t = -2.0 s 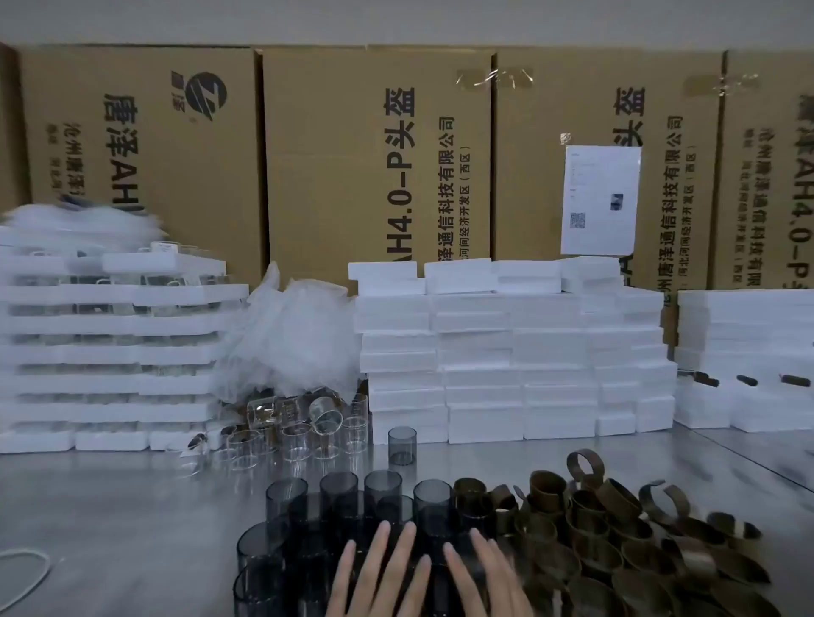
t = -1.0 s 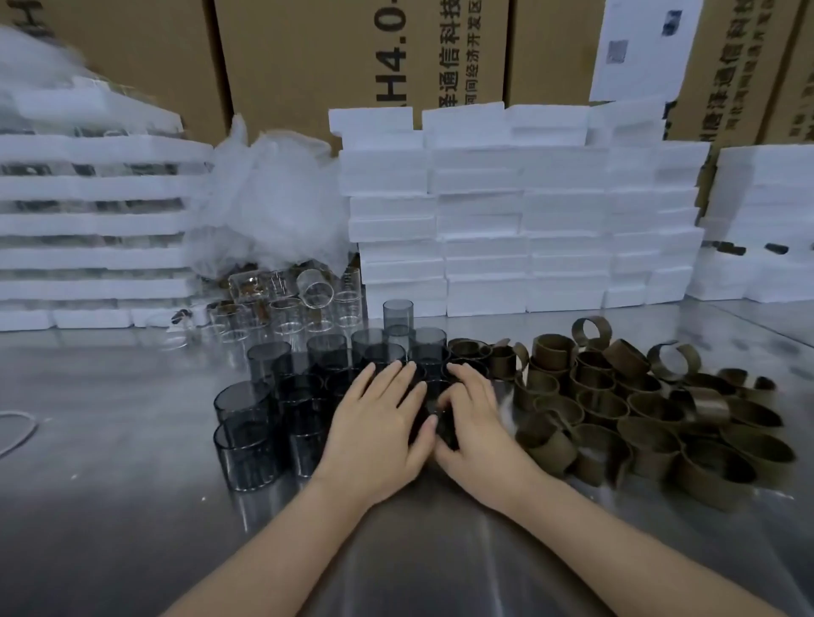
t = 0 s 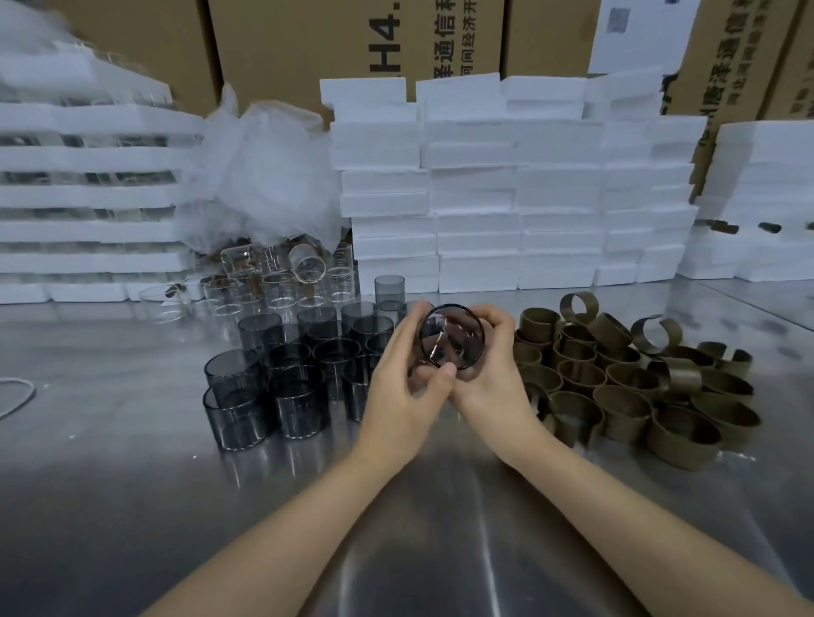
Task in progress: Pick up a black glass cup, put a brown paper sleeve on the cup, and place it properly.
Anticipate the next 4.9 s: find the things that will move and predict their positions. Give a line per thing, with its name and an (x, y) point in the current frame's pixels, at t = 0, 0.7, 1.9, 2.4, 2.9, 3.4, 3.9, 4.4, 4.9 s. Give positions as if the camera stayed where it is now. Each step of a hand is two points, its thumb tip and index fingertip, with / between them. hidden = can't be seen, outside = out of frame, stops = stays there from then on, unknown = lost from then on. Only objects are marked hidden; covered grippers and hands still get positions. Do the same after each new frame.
black ribbed glass cup: (450, 337) (451, 344) (439, 350) (456, 338) (452, 358) (449, 364) (430, 353) (426, 361) (453, 341)
left hand: (455, 361)/(428, 303) (428, 339)/(435, 313) (462, 376)/(442, 331) (416, 324)/(439, 302) (476, 384)/(450, 319) (435, 331)/(441, 318) (461, 358)/(439, 318) (440, 327)/(439, 320) (396, 346)/(417, 299)
right hand: (418, 371)/(463, 312) (421, 374)/(450, 312) (428, 389)/(438, 328) (430, 372)/(447, 321) (463, 328)/(414, 348) (457, 329)/(409, 366) (456, 320)/(405, 348) (450, 321)/(404, 342) (427, 357)/(452, 341)

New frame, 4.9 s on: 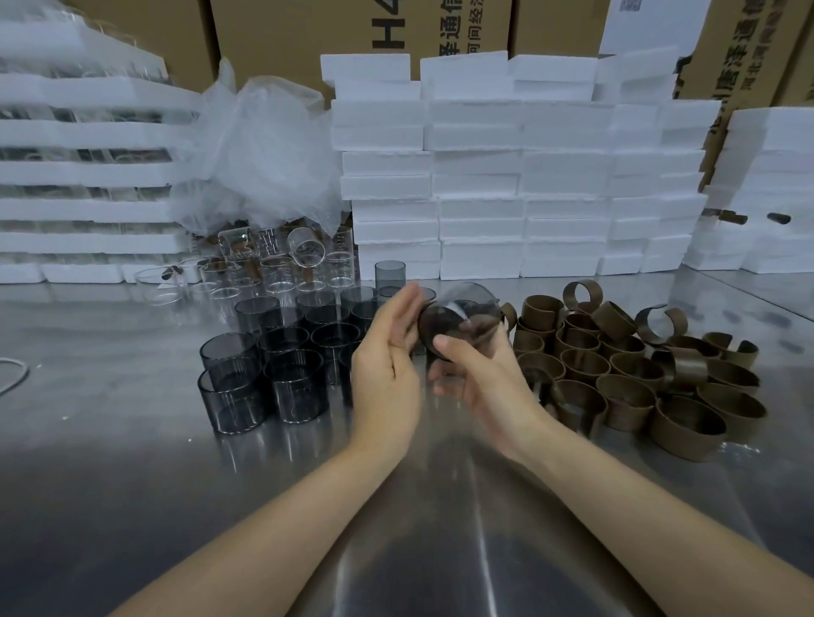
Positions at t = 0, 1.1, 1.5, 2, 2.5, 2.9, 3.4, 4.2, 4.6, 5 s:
black ribbed glass cup: (458, 323) (457, 337) (457, 342) (470, 353) (433, 321) (452, 314) (445, 326) (453, 347) (459, 359) (470, 361)
brown paper sleeve: hidden hidden hidden hidden hidden hidden hidden (536, 405) (507, 331) (481, 337)
left hand: (397, 330)/(418, 283) (427, 319)/(462, 326) (460, 340)/(464, 330) (486, 360)/(476, 347) (393, 307)/(459, 306) (450, 327)/(439, 270) (410, 289)/(442, 274) (460, 349)/(456, 330) (463, 361)/(451, 322) (460, 332)/(473, 325)
right hand: (429, 343)/(454, 327) (465, 377)/(448, 287) (480, 342)/(458, 320) (507, 287)/(449, 310) (439, 330)/(439, 269) (437, 339)/(442, 282) (448, 307)/(443, 315) (509, 395)/(514, 394) (509, 310)/(515, 321) (494, 320)/(527, 337)

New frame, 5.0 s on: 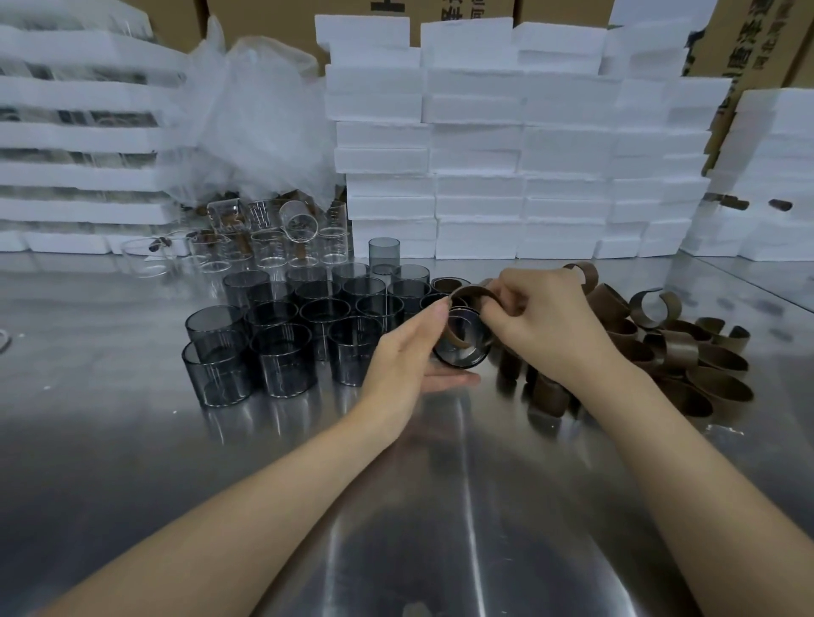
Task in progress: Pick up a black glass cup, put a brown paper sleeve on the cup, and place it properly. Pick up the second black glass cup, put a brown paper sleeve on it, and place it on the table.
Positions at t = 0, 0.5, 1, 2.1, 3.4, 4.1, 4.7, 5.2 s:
black ribbed glass cup: (460, 338) (462, 342) (452, 306) (457, 306) (471, 242) (462, 253) stops
brown paper sleeve: (472, 314) (461, 330) (452, 298) (457, 314) (471, 251) (462, 258) stops
black ribbed glass cup: hidden hidden hidden hidden hidden hidden (446, 307) (461, 299)
left hand: (450, 308)/(465, 302) (454, 357)/(454, 309) (440, 314)/(446, 272) (428, 293)/(458, 307) (472, 344)/(485, 312) (465, 338)/(466, 292) (434, 317)/(438, 311) (480, 320)/(445, 266)
right hand: (486, 298)/(519, 316) (484, 325)/(512, 331) (472, 286)/(450, 291) (482, 276)/(443, 281) (457, 245)/(485, 237) (466, 253)/(466, 222) (462, 335)/(460, 276) (434, 323)/(461, 278)

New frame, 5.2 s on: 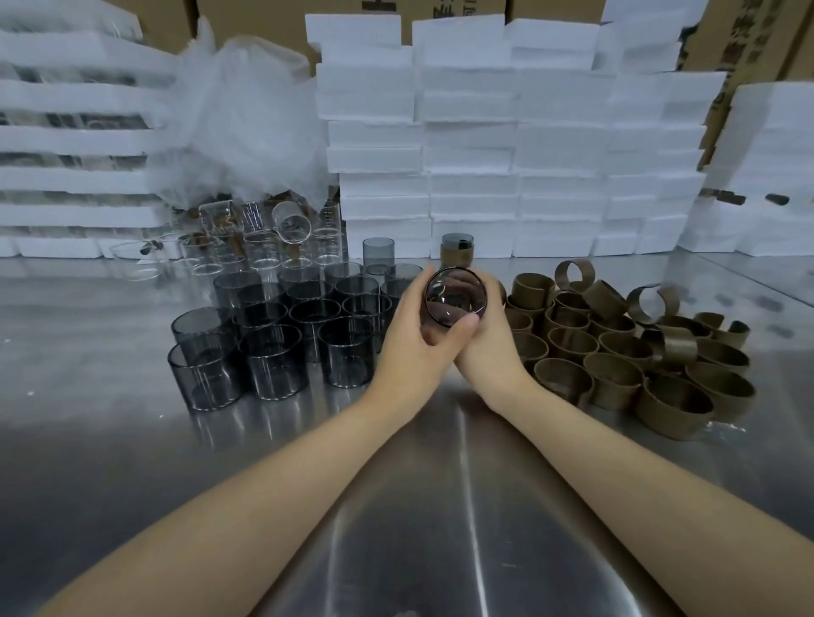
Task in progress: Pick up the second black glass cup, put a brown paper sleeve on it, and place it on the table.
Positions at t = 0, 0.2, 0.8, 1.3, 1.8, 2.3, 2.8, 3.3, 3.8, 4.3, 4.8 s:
black ribbed glass cup: (454, 298) (454, 302) (438, 324) (463, 304) (459, 292) (442, 316) (443, 317) (438, 320) (454, 311) (456, 313) (443, 310)
left hand: (473, 318)/(438, 264) (474, 323)/(448, 271) (429, 287)/(427, 304) (433, 304)/(444, 273) (477, 312)/(440, 260) (468, 308)/(451, 274) (479, 308)/(457, 278) (457, 292)/(455, 285) (481, 331)/(456, 277) (466, 306)/(455, 270) (418, 281)/(435, 257)
right hand: (427, 322)/(455, 276) (431, 319)/(451, 278) (418, 341)/(423, 288) (440, 352)/(450, 284) (429, 312)/(447, 277) (456, 274)/(401, 317) (452, 280)/(413, 318) (449, 281)/(411, 325) (461, 284)/(427, 323) (462, 279)/(420, 319) (469, 273)/(404, 297)

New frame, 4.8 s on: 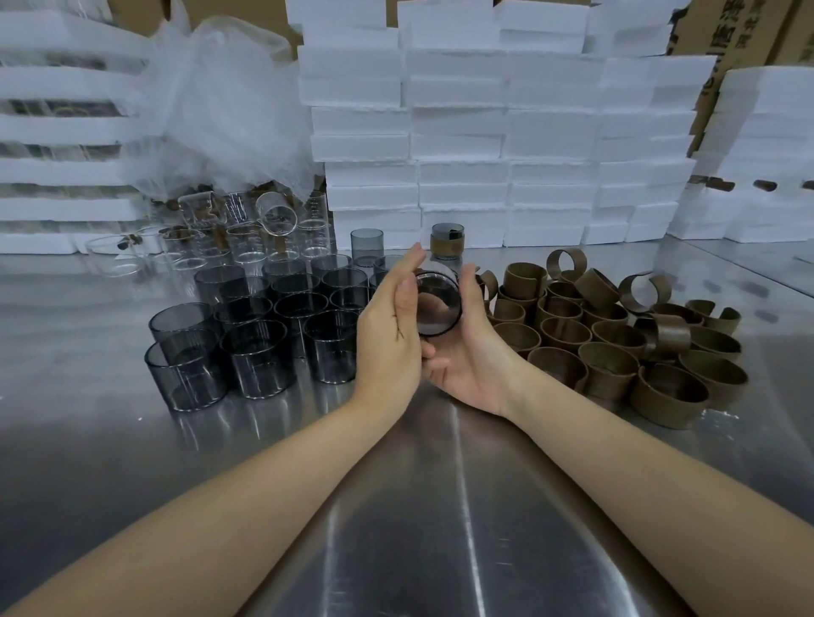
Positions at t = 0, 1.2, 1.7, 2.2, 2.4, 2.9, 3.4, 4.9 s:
black ribbed glass cup: (434, 302) (438, 297) (434, 296) (447, 311) (463, 318) (431, 277) (449, 283) (442, 294)
left hand: (408, 272)/(424, 247) (456, 297)/(455, 293) (452, 292)/(466, 290) (471, 330)/(453, 300) (488, 335)/(449, 282) (403, 279)/(433, 271) (420, 281)/(410, 239) (393, 285)/(434, 291)
right hand: (460, 263)/(393, 289) (447, 347)/(439, 271) (458, 316)/(426, 282) (478, 272)/(446, 260) (487, 265)/(434, 271) (417, 318)/(447, 238) (407, 308)/(457, 259) (441, 344)/(448, 269)

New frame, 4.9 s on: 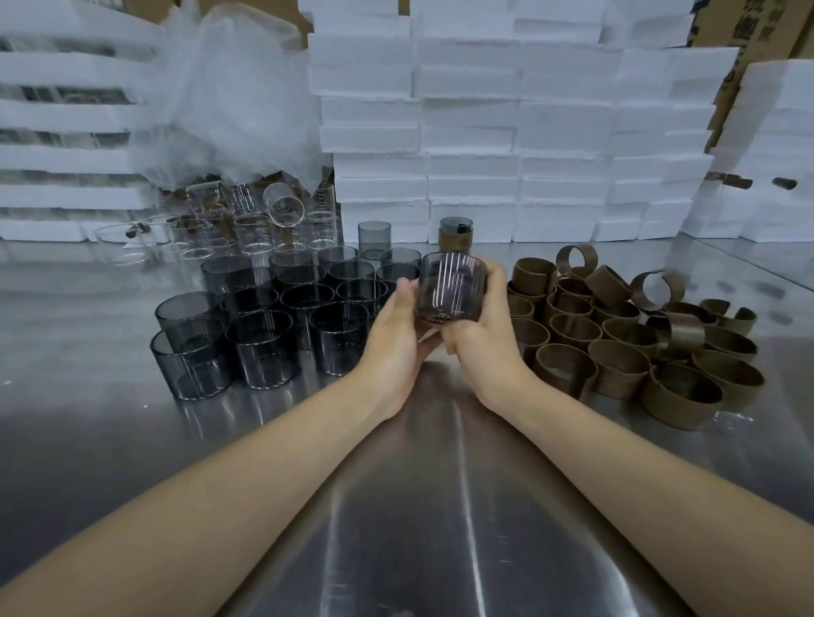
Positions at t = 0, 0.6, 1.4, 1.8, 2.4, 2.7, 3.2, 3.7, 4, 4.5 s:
black ribbed glass cup: (450, 288) (444, 290) (444, 313) (452, 309) (453, 309) (446, 303) (447, 308) (457, 307) (458, 302) (469, 280)
brown paper sleeve: (530, 336) (517, 336) (501, 336) (500, 272) (467, 289) (449, 287) (449, 299) (454, 299) (454, 295) (474, 266)
left hand: (400, 278)/(442, 285) (476, 295)/(408, 236) (431, 278)/(440, 270) (436, 293)/(446, 275) (476, 297)/(477, 282) (444, 304)/(458, 279) (441, 313)/(452, 273) (445, 312)/(452, 267) (445, 309)/(449, 264) (451, 273)/(462, 270)
right hand: (448, 338)/(456, 262) (468, 302)/(462, 309) (510, 317)/(521, 321) (524, 251)/(524, 258) (487, 270)/(498, 277) (466, 269)/(470, 273) (467, 285)/(454, 280) (485, 284)/(457, 268) (487, 285)/(457, 264) (492, 232)/(457, 261)

